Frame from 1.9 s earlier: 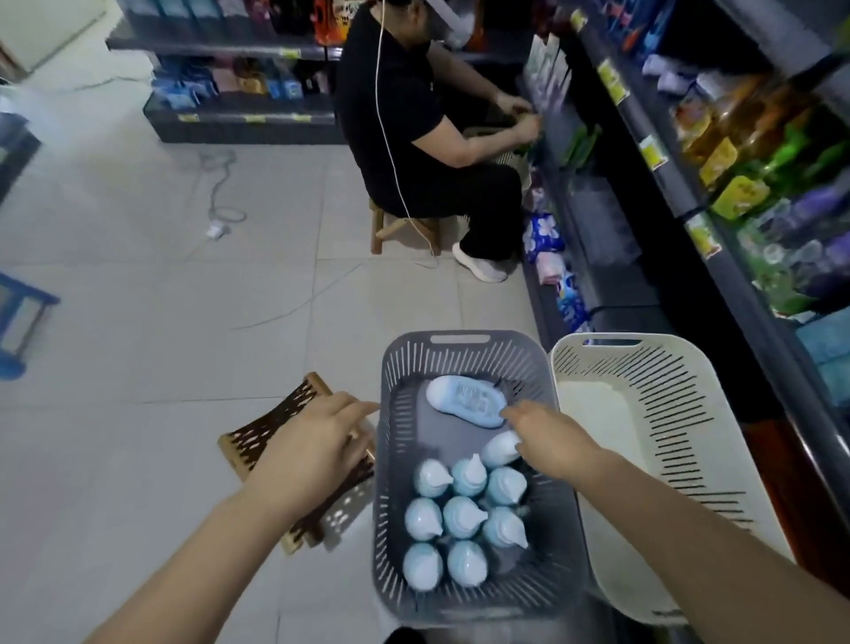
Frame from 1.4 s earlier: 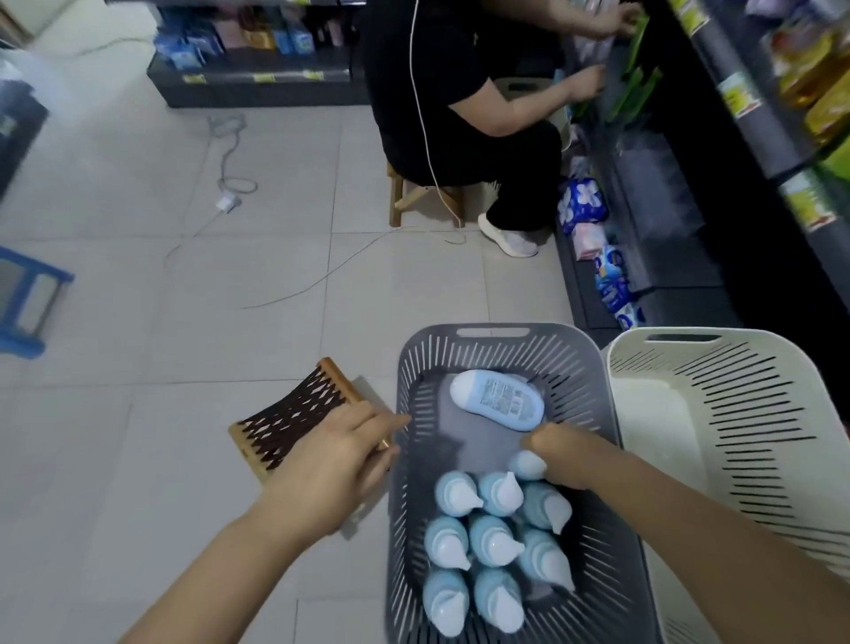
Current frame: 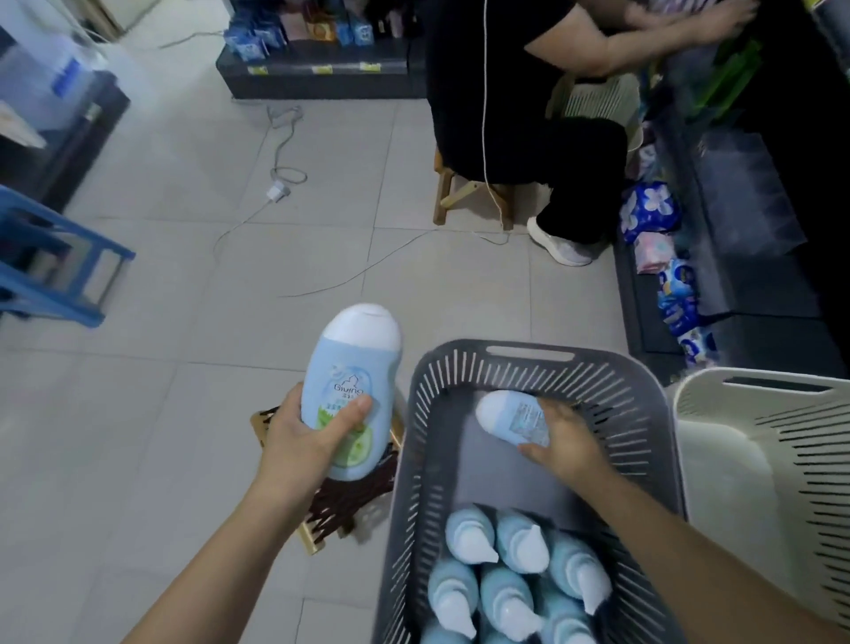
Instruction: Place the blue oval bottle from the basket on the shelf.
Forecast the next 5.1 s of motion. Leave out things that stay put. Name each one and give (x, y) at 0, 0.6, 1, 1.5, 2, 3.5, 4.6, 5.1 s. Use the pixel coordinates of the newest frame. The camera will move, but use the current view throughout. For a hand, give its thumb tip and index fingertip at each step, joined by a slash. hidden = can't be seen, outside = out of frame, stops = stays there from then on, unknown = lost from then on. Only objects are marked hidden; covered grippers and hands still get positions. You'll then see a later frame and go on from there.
blue oval bottle with white cap: (351, 392) (322, 414) (336, 398) (423, 592) hidden hidden hidden hidden
blue oval bottle with white cap: (515, 418) (516, 432) (535, 440) outside hidden hidden hidden hidden
left hand: (377, 401)/(352, 388) (344, 417)/(327, 408) (362, 415)/(341, 387) outside/(470, 550) unknown
right hand: (515, 448)/(533, 406) (503, 459)/(527, 420) (541, 486)/(499, 440) unknown

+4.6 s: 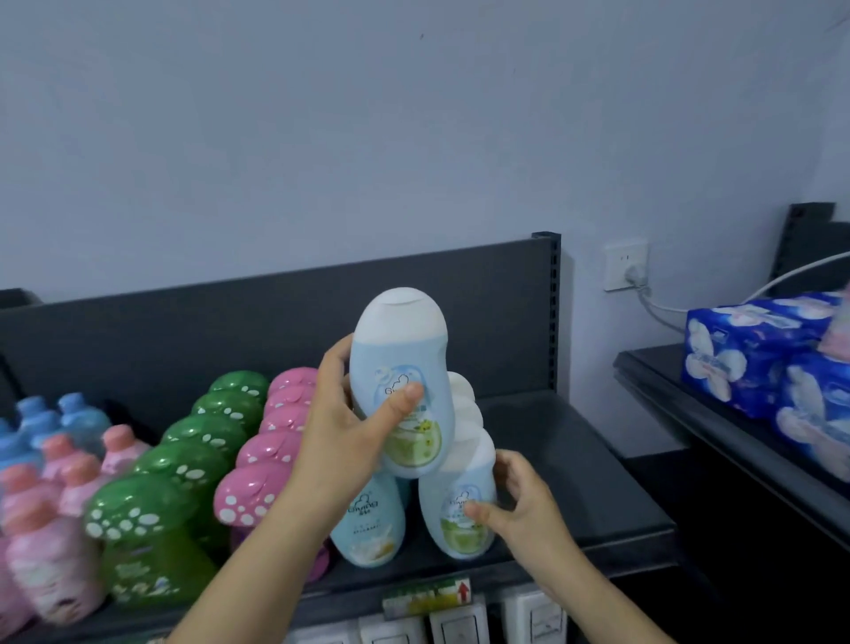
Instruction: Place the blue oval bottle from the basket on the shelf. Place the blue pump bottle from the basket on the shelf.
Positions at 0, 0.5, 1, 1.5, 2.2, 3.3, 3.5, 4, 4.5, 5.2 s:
blue oval bottle with white cap: (401, 381) (519, 347) (542, 367) (472, 379) (451, 371) (437, 370) (437, 372) (437, 372) hidden hidden
left hand: (422, 392)/(379, 337) (535, 357)/(487, 296) (470, 339)/(474, 326) (422, 351)/(430, 345) (451, 355)/(460, 348) (440, 362)/(448, 349) (430, 350)/(437, 338) (303, 376)/(314, 362) outside unknown
right hand: (460, 508)/(475, 465) (552, 356)/(531, 320) (548, 360)/(548, 342) (477, 392)/(477, 372) (474, 378)/(459, 380) (460, 366)/(449, 369) (481, 354)/(476, 346) (446, 351)/(435, 324) outside unknown

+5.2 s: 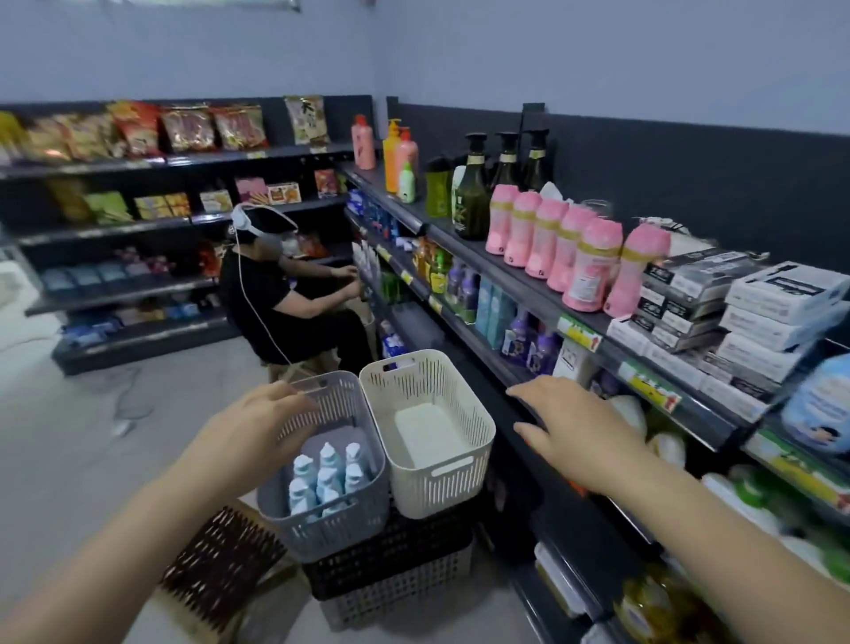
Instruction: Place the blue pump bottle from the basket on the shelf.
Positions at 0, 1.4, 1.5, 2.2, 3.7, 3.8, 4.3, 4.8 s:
blue pump bottle: (304, 470) (304, 470) (304, 470) (297, 456) (247, 404) (246, 398) (277, 356) (378, 353)
blue pump bottle: (329, 461) (329, 461) (329, 461) (329, 461) (306, 419) (303, 409) (319, 337) (392, 341)
left hand: (318, 426)/(325, 404) (228, 429)/(233, 418) (225, 430)/(231, 420) (248, 444)/(256, 432) (262, 400)/(245, 395) (260, 391)/(244, 389) (282, 347)/(292, 357) (382, 344)/(400, 352)
right hand: (512, 416)/(501, 378) (304, 425)/(302, 415) (296, 436)/(297, 426) (301, 444)/(301, 442) (314, 409)/(315, 407) (315, 394)/(319, 396) (347, 306)/(351, 321) (413, 338)/(480, 304)

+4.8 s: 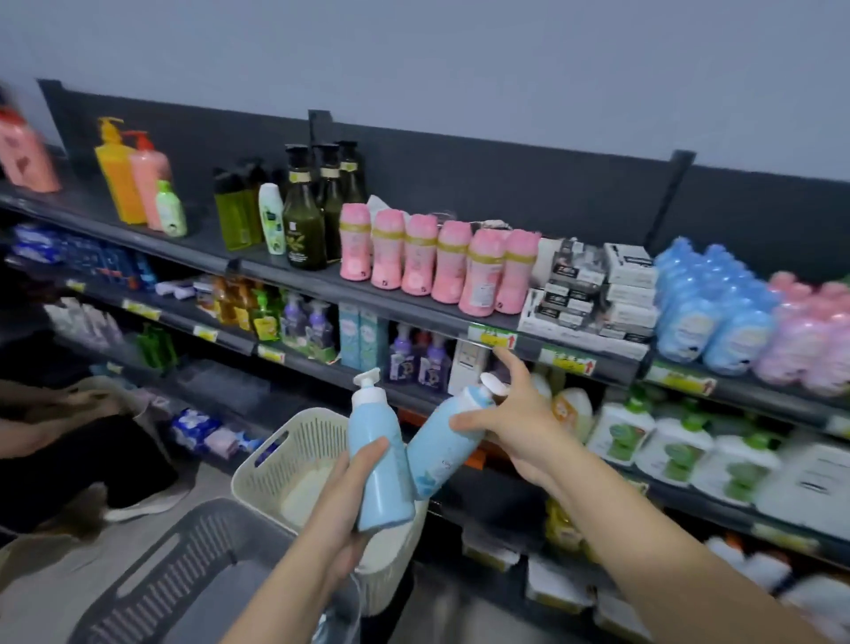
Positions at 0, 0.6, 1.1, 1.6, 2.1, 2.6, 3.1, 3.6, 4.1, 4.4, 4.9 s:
blue pump bottle: (380, 458) outside outside outside outside outside outside outside outside outside outside
blue pump bottle: (449, 438) outside outside outside outside outside outside outside outside outside outside
left hand: (397, 446)/(392, 440) outside/(847, 458) outside outside outside outside outside outside outside outside outside
right hand: (445, 419)/(484, 348) outside outside outside outside outside outside outside outside outside outside

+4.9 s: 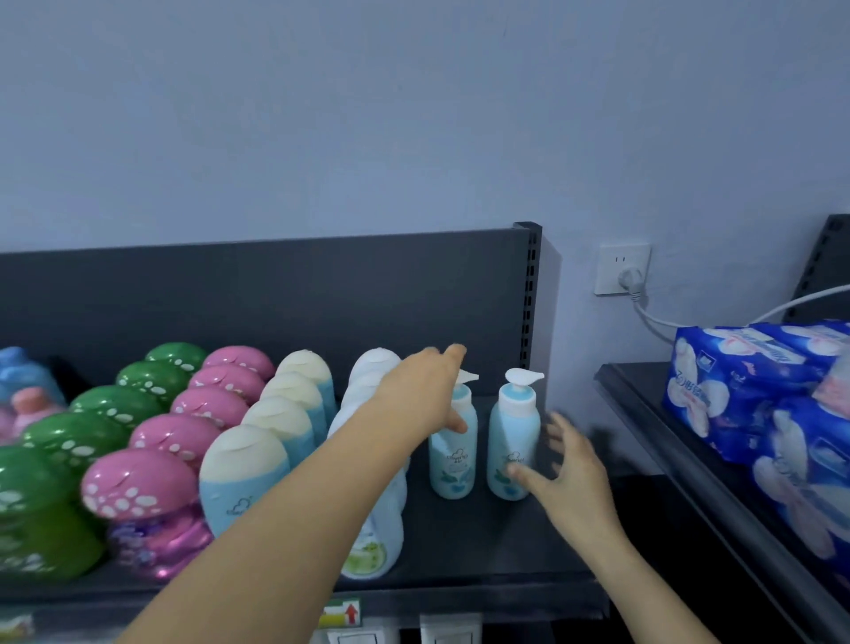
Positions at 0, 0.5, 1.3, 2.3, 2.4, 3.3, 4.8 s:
left hand: (464, 429)/(458, 354) (18, 457)/(28, 432) unknown
right hand: (506, 473)/(544, 412) (186, 469)/(191, 423) outside unknown

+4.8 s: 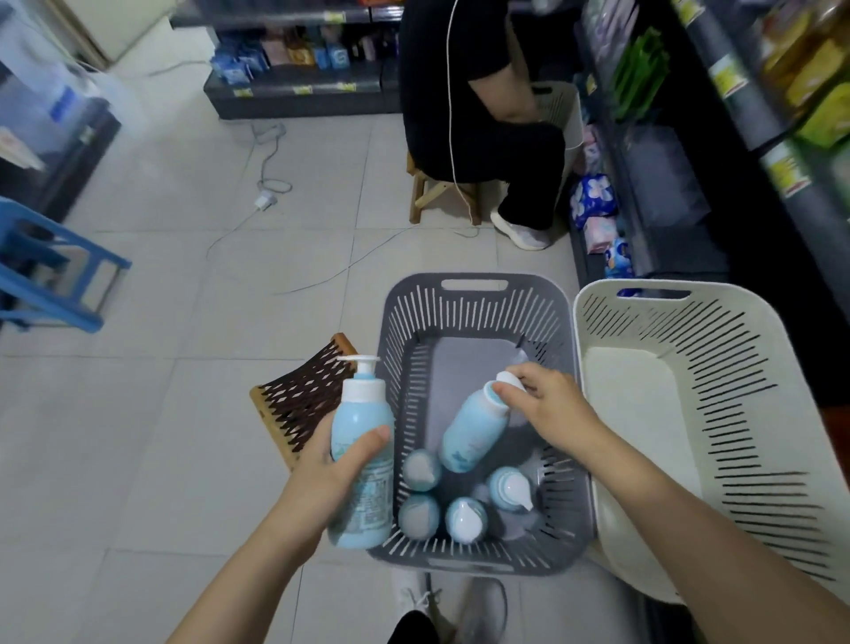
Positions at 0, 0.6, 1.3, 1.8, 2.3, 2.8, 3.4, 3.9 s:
blue pump bottle: (363, 462) (580, 441) hidden hidden hidden hidden hidden hidden
blue pump bottle: (477, 425) (752, 434) hidden hidden hidden hidden hidden hidden
left hand: (389, 432)/(377, 409) (628, 377)/(631, 412) unknown
right hand: (495, 386)/(495, 382) outside unknown

